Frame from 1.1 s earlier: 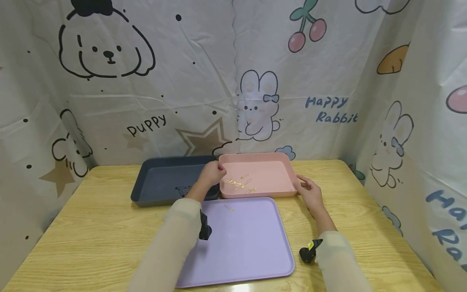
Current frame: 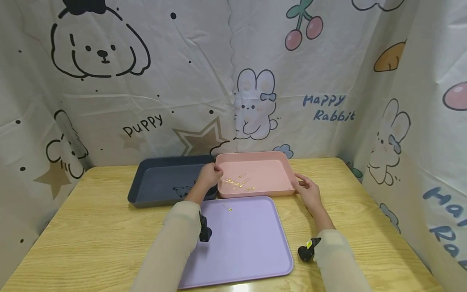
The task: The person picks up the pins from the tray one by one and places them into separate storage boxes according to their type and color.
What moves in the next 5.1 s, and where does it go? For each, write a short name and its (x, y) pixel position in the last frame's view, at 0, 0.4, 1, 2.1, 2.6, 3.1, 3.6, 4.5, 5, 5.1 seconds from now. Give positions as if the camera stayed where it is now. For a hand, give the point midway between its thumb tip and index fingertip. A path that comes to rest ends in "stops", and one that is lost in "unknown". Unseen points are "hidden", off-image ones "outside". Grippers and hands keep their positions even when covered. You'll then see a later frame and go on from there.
gold safety pin: (228, 208) (228, 208) (228, 208) (228, 208) (228, 210) (226, 211) (226, 212) (251, 180) (254, 173) (254, 173)
left hand: (221, 171) (222, 172) (224, 180) (224, 205) (225, 208) (219, 208) (219, 211) (243, 183) (247, 178) (247, 177)

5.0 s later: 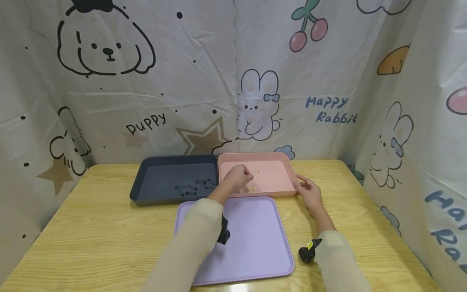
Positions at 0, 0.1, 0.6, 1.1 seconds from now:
gold safety pin: (256, 173) (256, 173) (258, 172) (254, 183)

